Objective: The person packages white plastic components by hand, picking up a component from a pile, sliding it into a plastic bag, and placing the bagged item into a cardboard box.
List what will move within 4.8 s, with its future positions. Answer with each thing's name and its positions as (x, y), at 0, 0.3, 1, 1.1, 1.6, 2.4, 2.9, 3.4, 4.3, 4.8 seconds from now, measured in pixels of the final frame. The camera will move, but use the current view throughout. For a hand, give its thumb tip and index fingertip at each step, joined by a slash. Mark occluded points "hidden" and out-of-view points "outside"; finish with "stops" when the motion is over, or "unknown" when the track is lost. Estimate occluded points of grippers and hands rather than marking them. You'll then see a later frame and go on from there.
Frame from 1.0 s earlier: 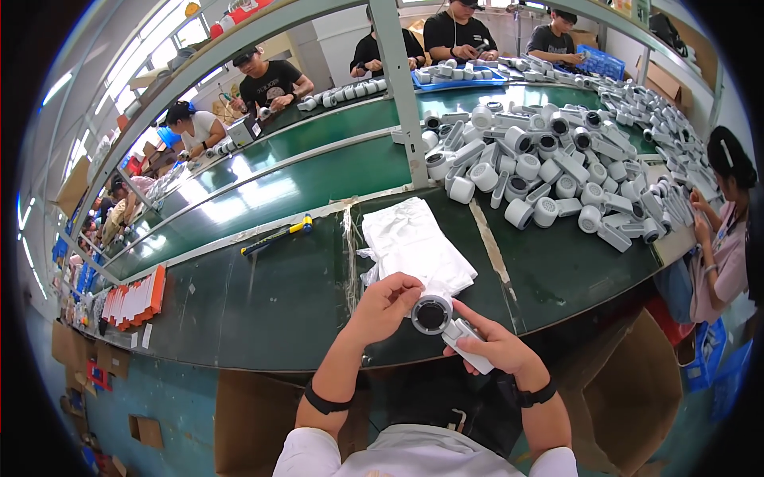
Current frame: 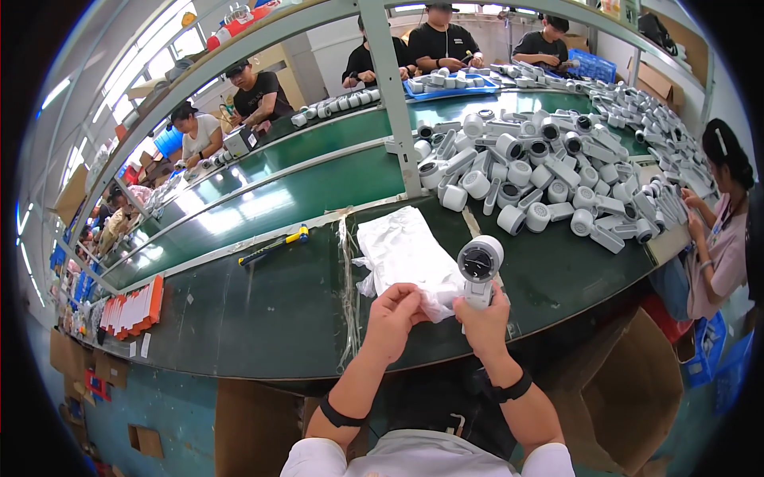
white plastic handheld fan component: (479, 272) (480, 275) (501, 335) (489, 345) (477, 323) (455, 296) (473, 287) (463, 286) (377, 270) (368, 266)
translucent plastic bag: (437, 293) (444, 296) (454, 293) (462, 287) (455, 267) (429, 260) (457, 265) (462, 291) (382, 278) (370, 277)
left hand: (414, 293)/(421, 286) (431, 302)/(432, 291) (442, 283)/(444, 281) (451, 285)/(453, 281) (456, 301)/(458, 295) (471, 333)/(483, 315) (459, 328)/(472, 312) (428, 330)/(425, 305) (390, 297)/(393, 282) (383, 298)/(383, 284)
right hand: (454, 299)/(465, 286) (459, 300)/(472, 283) (495, 359)/(508, 311) (496, 366)/(512, 304) (484, 338)/(487, 308) (469, 320)/(491, 276) (471, 311)/(492, 277) (475, 297)/(471, 276) (440, 328)/(444, 318) (415, 325)/(416, 315)

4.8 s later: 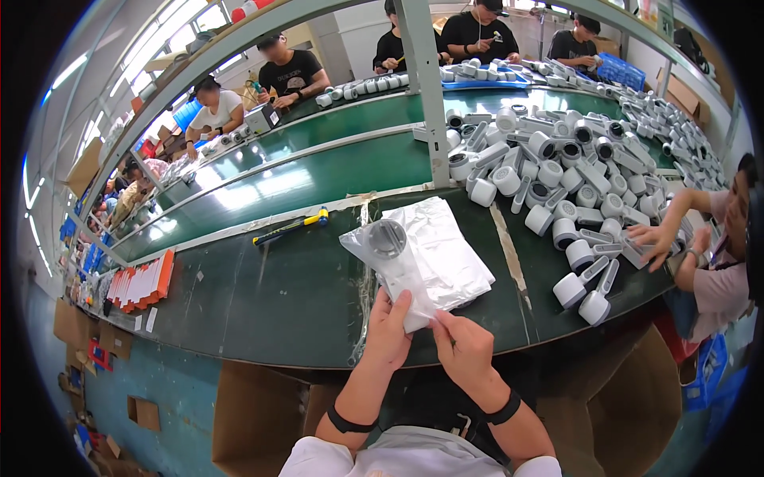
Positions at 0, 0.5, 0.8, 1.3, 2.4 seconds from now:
white plastic handheld fan component: (392, 258) (384, 257) (396, 253) (330, 258) (273, 303)
translucent plastic bag: (394, 270) (387, 268) (395, 263) (336, 264) (275, 299)
white plastic handheld fan component: (598, 298) (598, 298) (598, 298) (598, 298) (585, 307)
left hand: (404, 291)/(405, 276) (399, 291)/(397, 276) (409, 293)/(401, 274) (339, 283)/(331, 275) (439, 299)/(434, 289)
right hand: (435, 323)/(437, 312) (423, 313)/(433, 295) (427, 315)/(429, 306) (432, 342)/(437, 336) (586, 330)/(594, 310)

